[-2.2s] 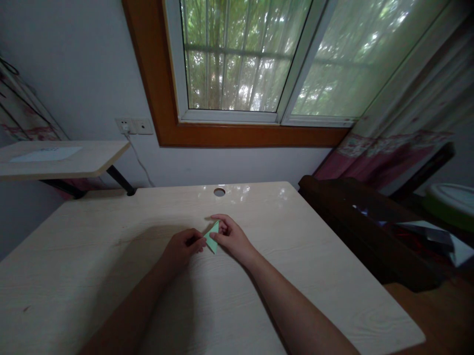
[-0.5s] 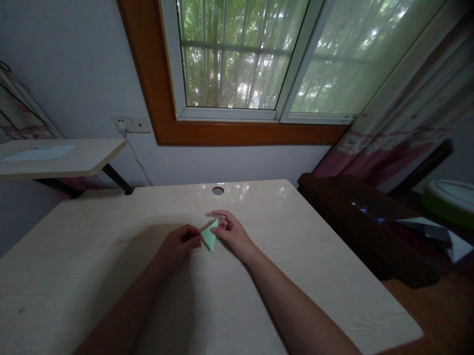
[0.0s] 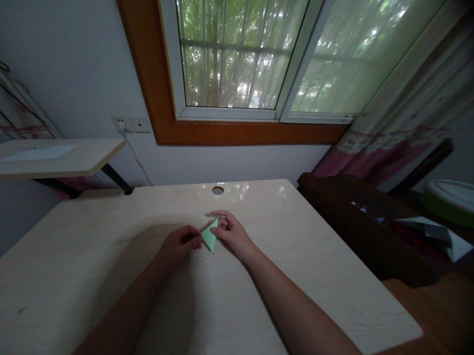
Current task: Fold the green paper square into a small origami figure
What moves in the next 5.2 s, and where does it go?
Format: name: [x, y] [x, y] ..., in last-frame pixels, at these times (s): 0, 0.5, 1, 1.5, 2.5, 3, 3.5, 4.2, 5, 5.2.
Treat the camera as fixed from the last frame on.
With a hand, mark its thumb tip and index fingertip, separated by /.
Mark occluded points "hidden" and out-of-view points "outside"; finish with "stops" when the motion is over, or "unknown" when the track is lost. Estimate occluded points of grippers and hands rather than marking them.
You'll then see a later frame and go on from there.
right hand: [212, 231]/[213, 215] [211, 232]/[212, 215] [213, 229]/[215, 213] [218, 222]/[220, 209] [212, 233]/[213, 213] [212, 233]/[213, 213] stops

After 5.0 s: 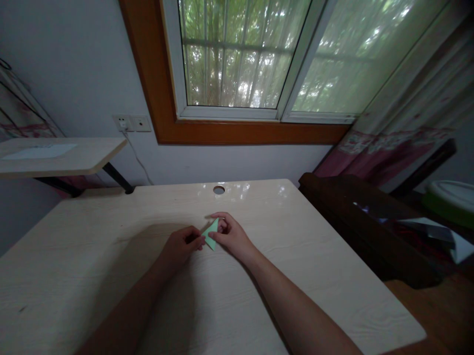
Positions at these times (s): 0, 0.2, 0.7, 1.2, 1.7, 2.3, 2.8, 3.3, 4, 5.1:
right hand: [210, 235]/[212, 218] [210, 235]/[212, 218] [210, 235]/[212, 219] [210, 235]/[211, 219] [211, 234]/[212, 218] [218, 224]/[221, 211] [220, 221]/[224, 208] [214, 228]/[217, 213] [216, 225]/[219, 212] [210, 233]/[209, 236]

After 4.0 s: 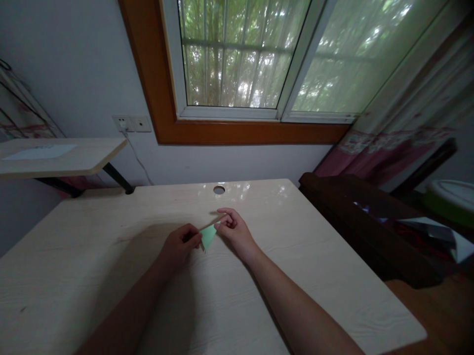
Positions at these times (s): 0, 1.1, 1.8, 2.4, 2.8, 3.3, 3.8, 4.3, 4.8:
right hand: [216, 225]/[219, 212] [210, 233]/[210, 236] [210, 234]/[211, 235] [211, 231]/[212, 234] [213, 230]/[214, 231] [214, 227]/[214, 229] [211, 232]/[211, 233] [216, 224]/[213, 228] [211, 232]/[210, 233]

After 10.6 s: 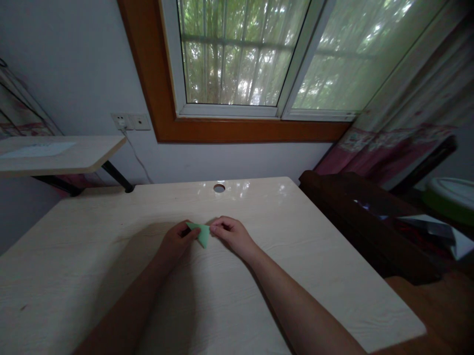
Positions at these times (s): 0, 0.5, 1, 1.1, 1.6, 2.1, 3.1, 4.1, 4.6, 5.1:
left hand: [199, 230]/[197, 235] [200, 230]/[198, 235] [199, 229]/[197, 235] [198, 229]/[196, 235] [198, 228]/[194, 236] [201, 234]/[199, 237] [203, 234]/[205, 226] [198, 229]/[204, 223] [199, 230]/[204, 226] [201, 232]/[206, 227]

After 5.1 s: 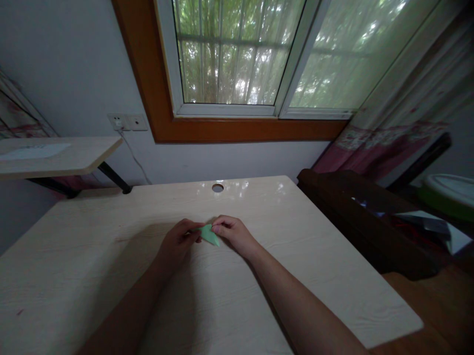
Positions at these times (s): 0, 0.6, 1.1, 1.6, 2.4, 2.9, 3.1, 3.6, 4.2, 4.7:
left hand: [199, 233]/[204, 228] [199, 233]/[202, 226] [202, 239]/[208, 229] [201, 235]/[205, 233] [201, 233]/[200, 224] [197, 228]/[199, 223] [197, 228]/[199, 223] [201, 232]/[202, 225] [205, 238]/[204, 222] [202, 235]/[200, 218]
right hand: [212, 229]/[212, 230] [212, 227]/[213, 229] [214, 225]/[214, 227] [213, 226]/[213, 228] [213, 227]/[210, 218] [212, 228]/[210, 218] [212, 228]/[210, 219] [210, 232]/[209, 221] [208, 236]/[206, 224] [212, 229]/[211, 221]

